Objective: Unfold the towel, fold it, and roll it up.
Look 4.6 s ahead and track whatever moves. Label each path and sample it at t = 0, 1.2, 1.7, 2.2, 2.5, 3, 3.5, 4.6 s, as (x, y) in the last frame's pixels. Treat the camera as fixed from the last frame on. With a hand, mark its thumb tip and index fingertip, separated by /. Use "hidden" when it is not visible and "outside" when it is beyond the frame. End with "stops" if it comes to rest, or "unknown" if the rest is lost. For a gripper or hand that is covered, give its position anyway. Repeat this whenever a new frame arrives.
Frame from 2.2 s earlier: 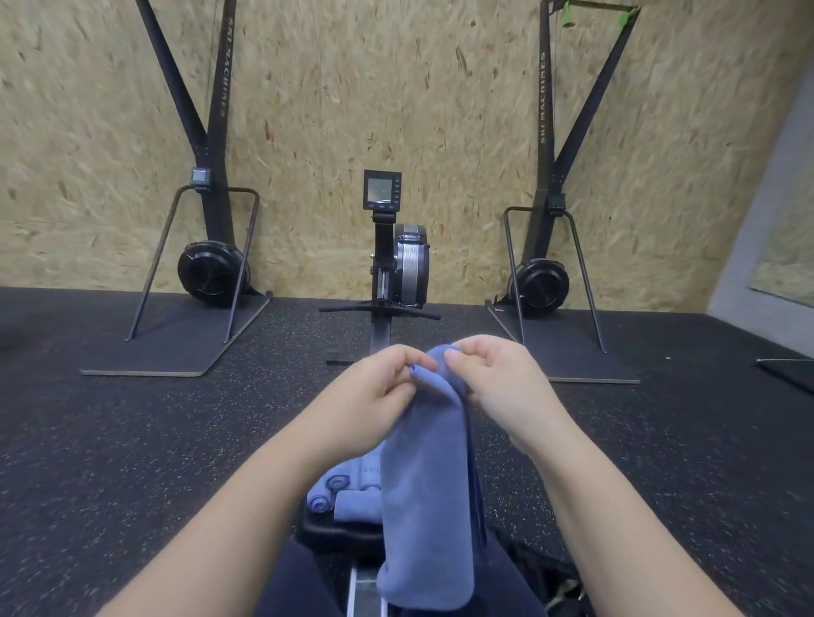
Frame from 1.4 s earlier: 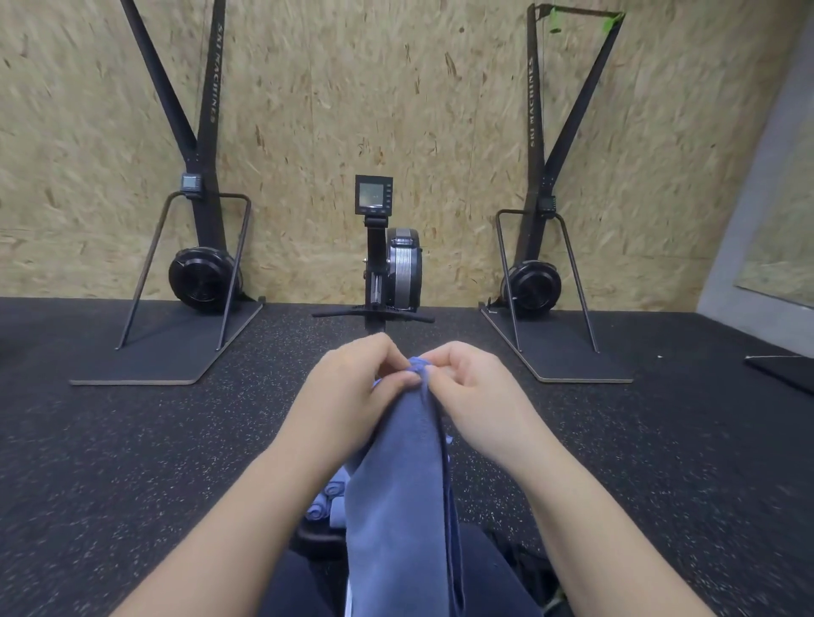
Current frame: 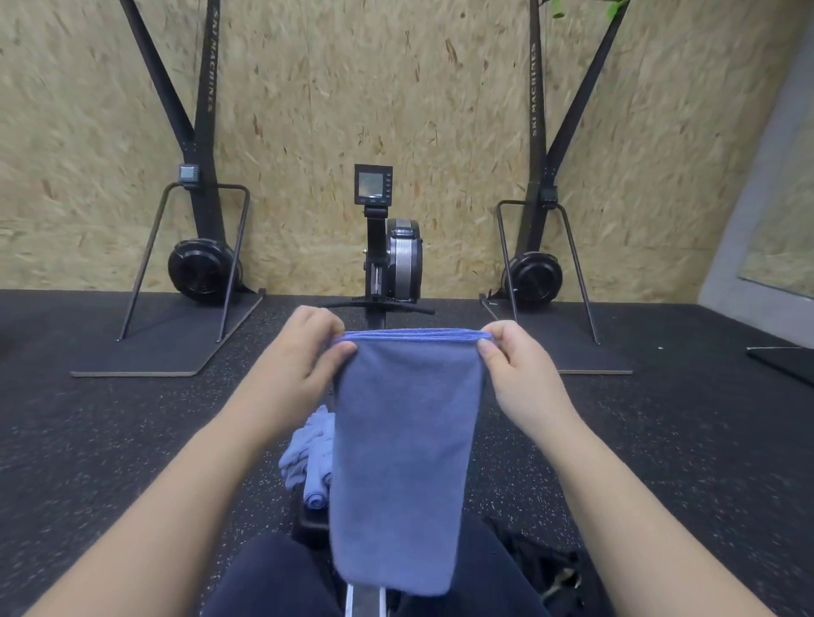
blue microfiber towel: (404, 458) (375, 441) (380, 419) (381, 420) (382, 434) stops
left hand: (352, 343)/(345, 349) (334, 396)/(339, 397) (348, 380)/(352, 376) (355, 376)/(359, 372) (353, 382)/(350, 375) (370, 486)/(377, 449) (367, 475)/(370, 470) (363, 482)/(365, 472)
right hand: (483, 335)/(473, 343) (418, 392)/(415, 392) (418, 382)/(414, 381) (412, 377)/(408, 378) (407, 382)/(407, 377) (386, 439)/(388, 426) (396, 501)/(385, 477) (396, 472)/(392, 471)

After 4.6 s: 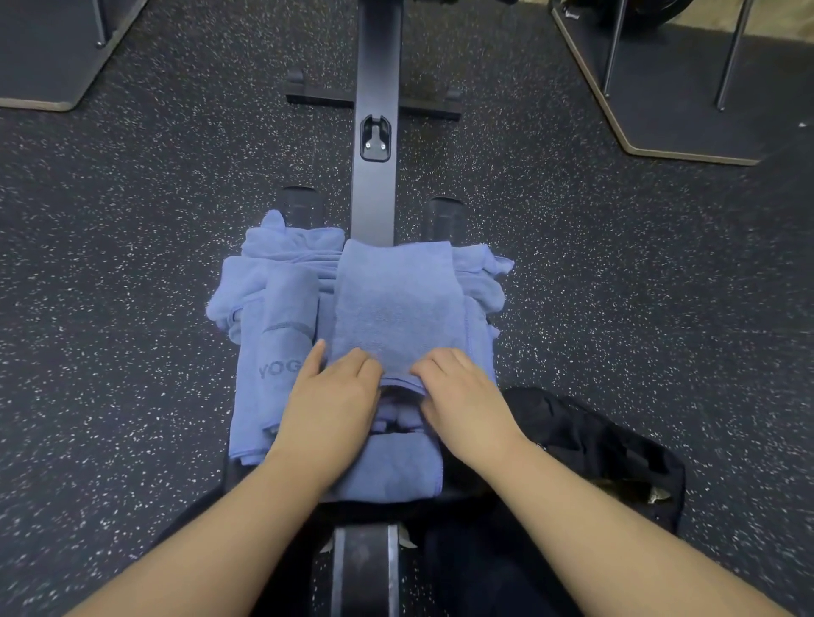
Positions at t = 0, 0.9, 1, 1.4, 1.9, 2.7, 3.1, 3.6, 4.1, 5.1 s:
blue microfiber towel: (399, 321) (400, 322) (402, 322) (403, 322) (403, 341) (404, 332) (406, 333) (407, 332) (404, 323) (401, 317)
left hand: (357, 402)/(362, 388) (355, 379)/(349, 388) (364, 395)/(353, 391) (380, 384)/(373, 386) (381, 415)/(379, 417) (343, 381)/(335, 391) (346, 376)/(348, 374) (376, 400)/(365, 390) (356, 390)/(356, 376) (358, 379)/(370, 363)
right hand: (430, 399)/(418, 388) (451, 375)/(454, 344) (465, 376)/(459, 351) (478, 359)/(478, 345) (429, 437)/(431, 393) (454, 372)/(458, 374) (453, 384)/(472, 361) (456, 393)/(453, 386) (463, 395)/(455, 369) (451, 361)/(437, 353)

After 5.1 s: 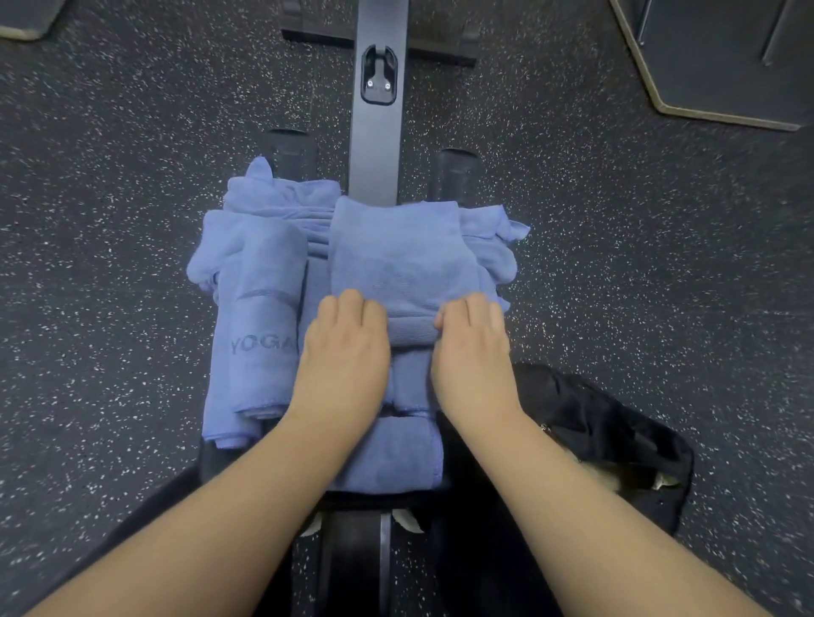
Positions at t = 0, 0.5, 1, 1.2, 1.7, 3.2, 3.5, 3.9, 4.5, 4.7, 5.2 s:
blue microfiber towel: (402, 285) (403, 278) (403, 267) (406, 266) (406, 264) (412, 319) (411, 339) (409, 338) (409, 329) (406, 325) (407, 317)
left hand: (351, 354)/(365, 337) (373, 320)/(373, 307) (362, 312)/(377, 295) (374, 299)/(385, 297) (380, 316)/(382, 282) (362, 393)/(367, 359) (364, 406)/(370, 375) (370, 361)/(361, 360) (373, 381)/(384, 357) (358, 386)/(379, 353) (364, 343)/(388, 302)
right hand: (458, 338)/(442, 328) (442, 322)/(438, 300) (444, 289)/(440, 289) (445, 294)/(440, 287) (432, 317)/(437, 281) (455, 395)/(455, 360) (449, 395)/(449, 368) (455, 358)/(443, 344) (463, 356)/(453, 351) (446, 372)/(439, 360) (440, 354)/(434, 325)

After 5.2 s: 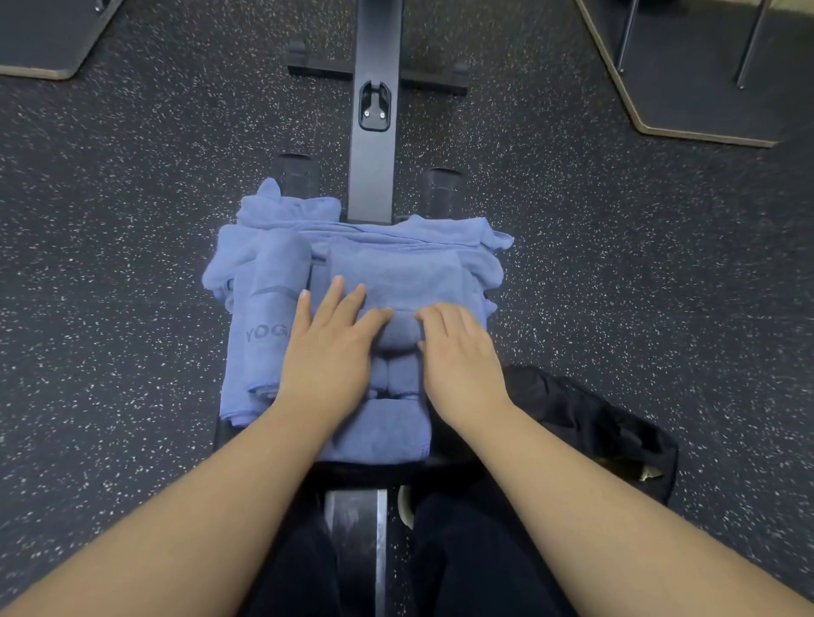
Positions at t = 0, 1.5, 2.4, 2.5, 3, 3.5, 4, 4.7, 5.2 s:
blue microfiber towel: (398, 313) (398, 290) (409, 341) (411, 340) (412, 328) (410, 319) (398, 304) (367, 280) (373, 290)
left hand: (361, 336)/(382, 300) (368, 313)/(378, 281) (385, 368)/(395, 337) (389, 356)/(395, 330) (381, 350)/(402, 320) (401, 339)/(405, 272) (385, 331)/(380, 283) (395, 288)/(374, 218) (333, 281)/(358, 244)
right hand: (428, 346)/(422, 320) (425, 304)/(412, 285) (426, 359)/(415, 325) (426, 345)/(413, 321) (428, 313)/(431, 310) (418, 356)/(422, 313) (417, 311)/(417, 295) (386, 305)/(386, 273) (384, 283)/(377, 242)

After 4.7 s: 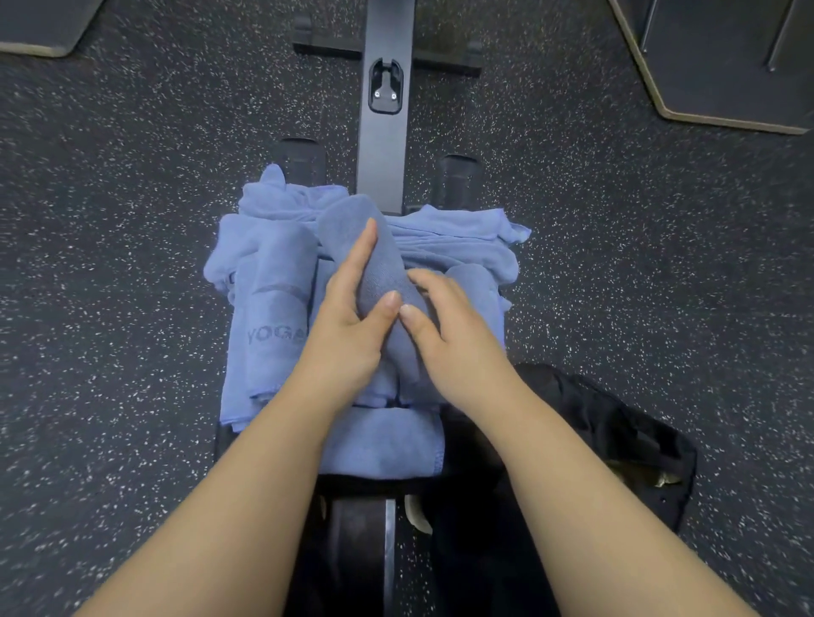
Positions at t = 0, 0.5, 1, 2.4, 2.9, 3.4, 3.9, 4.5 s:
blue microfiber towel: (379, 280) (386, 291) (363, 306) (340, 313) stops
blue microfiber towel: (407, 224) (407, 224) (407, 224) (407, 224) (407, 224) (346, 210) (315, 162) (322, 97)
left hand: (411, 289)/(388, 211) (341, 280)/(369, 240) (295, 310)/(278, 254) (354, 296)/(348, 279) (351, 277)/(339, 250) (349, 276)/(337, 250) (323, 194)/(316, 151) (251, 110)/(269, 107)
right hand: (398, 306)/(399, 271) (397, 282)/(390, 238) (354, 284)/(350, 244) (385, 220)/(376, 206) (366, 229)/(353, 227) (372, 228)/(374, 212) (366, 165)/(366, 170) (420, 107)/(417, 122)

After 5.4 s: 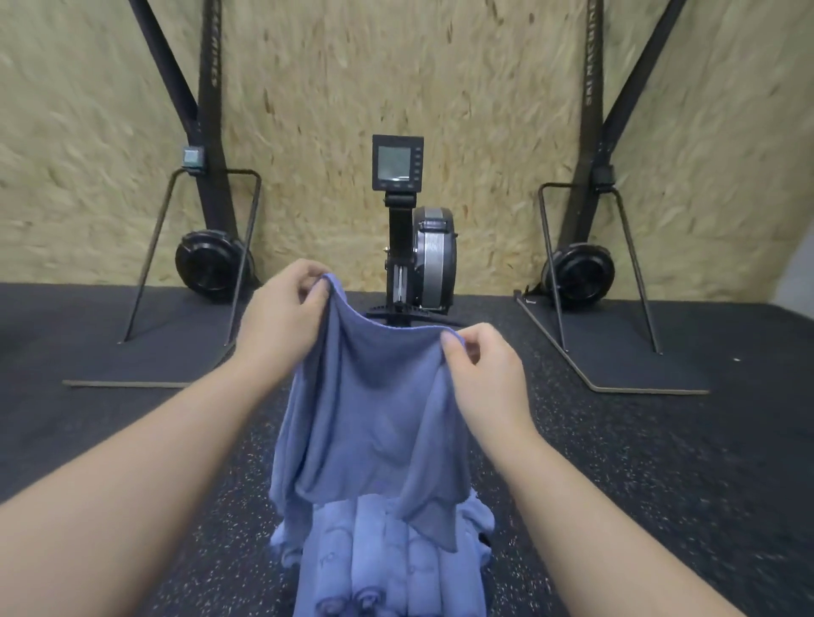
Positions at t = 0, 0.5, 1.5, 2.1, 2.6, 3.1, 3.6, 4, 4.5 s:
blue microfiber towel: (375, 420) outside outside outside outside outside outside outside outside
left hand: (322, 278)/(334, 279) (377, 399)/(393, 407) outside outside outside outside outside outside outside
right hand: (446, 332)/(448, 349) (395, 455)/(408, 477) (626, 508)/(655, 538) (557, 578)/(558, 586) outside outside outside outside outside

